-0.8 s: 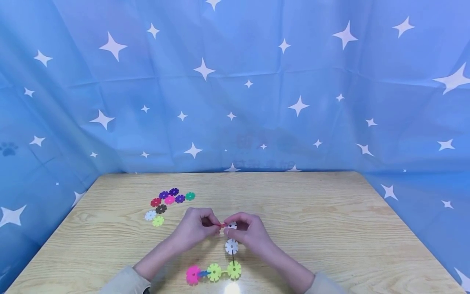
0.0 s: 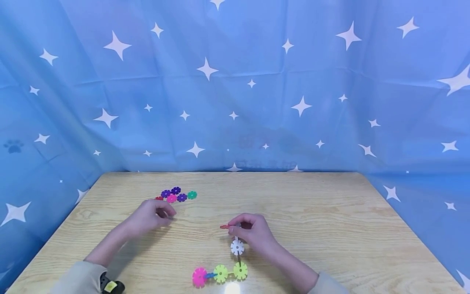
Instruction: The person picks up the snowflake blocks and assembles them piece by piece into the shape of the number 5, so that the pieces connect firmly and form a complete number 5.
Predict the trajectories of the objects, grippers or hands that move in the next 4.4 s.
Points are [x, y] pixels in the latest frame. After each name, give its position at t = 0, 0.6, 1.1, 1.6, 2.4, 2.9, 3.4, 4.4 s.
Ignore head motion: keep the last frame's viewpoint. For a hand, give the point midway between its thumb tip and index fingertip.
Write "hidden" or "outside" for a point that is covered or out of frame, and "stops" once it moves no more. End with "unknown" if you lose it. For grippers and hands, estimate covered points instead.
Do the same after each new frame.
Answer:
yellow snowflake block: [162, 218] [162, 217] [159, 218] [165, 217] [202, 223] [214, 229] [216, 232] [219, 232]
left hand: [179, 221] [168, 221] [167, 221] [173, 217] [208, 221] [220, 225] [222, 228] [225, 230]

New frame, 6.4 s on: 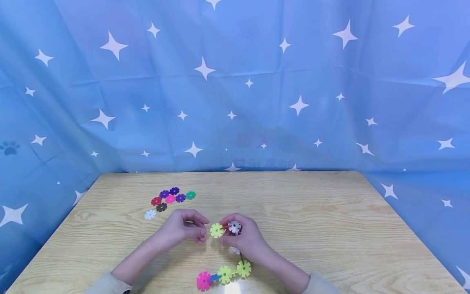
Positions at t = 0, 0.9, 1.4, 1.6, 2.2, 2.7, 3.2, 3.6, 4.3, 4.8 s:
multicolored snowflake block chain: [235, 251] [235, 251] [236, 251] [236, 251] [238, 251] [242, 251] [244, 252] stops
yellow snowflake block: [217, 230] [218, 230] [218, 230] [219, 230] [220, 229] [224, 228] [226, 228] [225, 231] [224, 236] [224, 235]
white snowflake block: [150, 215] [150, 214] [149, 215] [149, 217] [173, 224] [203, 227] [215, 222] [216, 225] [216, 232] [216, 231]
left hand: [212, 229] [158, 214] [157, 216] [159, 219] [179, 224] [208, 227] [220, 222] [221, 226] [221, 232] [222, 232]

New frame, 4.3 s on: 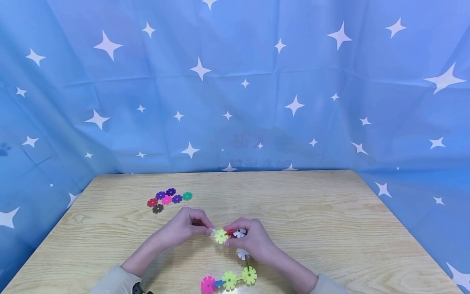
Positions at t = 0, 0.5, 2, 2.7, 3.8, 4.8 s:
multicolored snowflake block chain: [242, 254] [242, 253] [246, 265] [250, 264] [254, 266] [256, 267]
brown snowflake block: [158, 208] [158, 208] [158, 208] [158, 207] [161, 221] [206, 231]
left hand: [218, 232] [219, 232] [208, 231] [165, 208] [171, 218] [210, 229]

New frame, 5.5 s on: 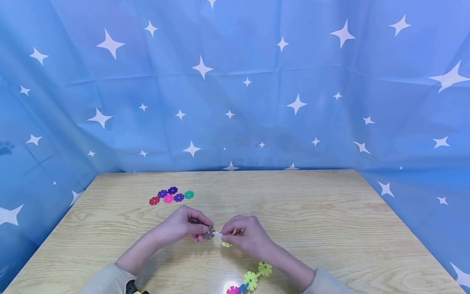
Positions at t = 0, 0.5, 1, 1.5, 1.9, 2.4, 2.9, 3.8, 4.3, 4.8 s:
yellow snowflake block: [226, 243] [226, 243] [226, 241] [227, 241] [232, 234] hidden hidden [232, 238] stops
left hand: [215, 229] [216, 231] [217, 228] [215, 228] [218, 228] [219, 229] [215, 229] [166, 199] [160, 199] [161, 201]

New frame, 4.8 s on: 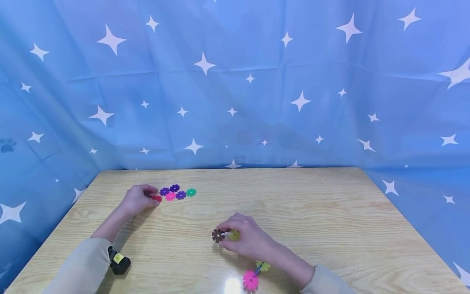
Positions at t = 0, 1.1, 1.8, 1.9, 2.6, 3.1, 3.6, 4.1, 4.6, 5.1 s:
multicolored snowflake block chain: [260, 266] [260, 267] [260, 268] [259, 266] [261, 268] [261, 268] [263, 268] [263, 236] [258, 222] [255, 219]
brown snowflake block: [218, 235] [218, 238] [217, 236] [217, 236] [217, 238] [217, 241] [218, 242] [221, 246] [225, 241] [226, 241]
red snowflake block: [156, 198] [173, 215] [194, 228] [197, 230] [209, 233] [211, 236] [211, 237] [212, 238] [215, 240] [216, 241]
left hand: [163, 199] [179, 215] [200, 227] [203, 228] [214, 232] [215, 236] [214, 238] [215, 240] [184, 205] [177, 197]

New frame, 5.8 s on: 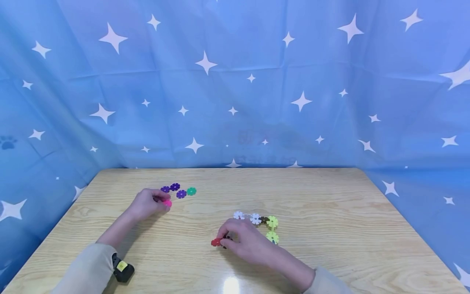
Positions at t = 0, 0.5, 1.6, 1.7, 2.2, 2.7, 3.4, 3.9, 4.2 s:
pink snowflake block: [167, 203] [164, 206] [172, 218] [175, 220] [202, 237] [206, 241] [206, 244] stops
left hand: [175, 205] [173, 210] [181, 218] [184, 220] [209, 236] [214, 238] stops

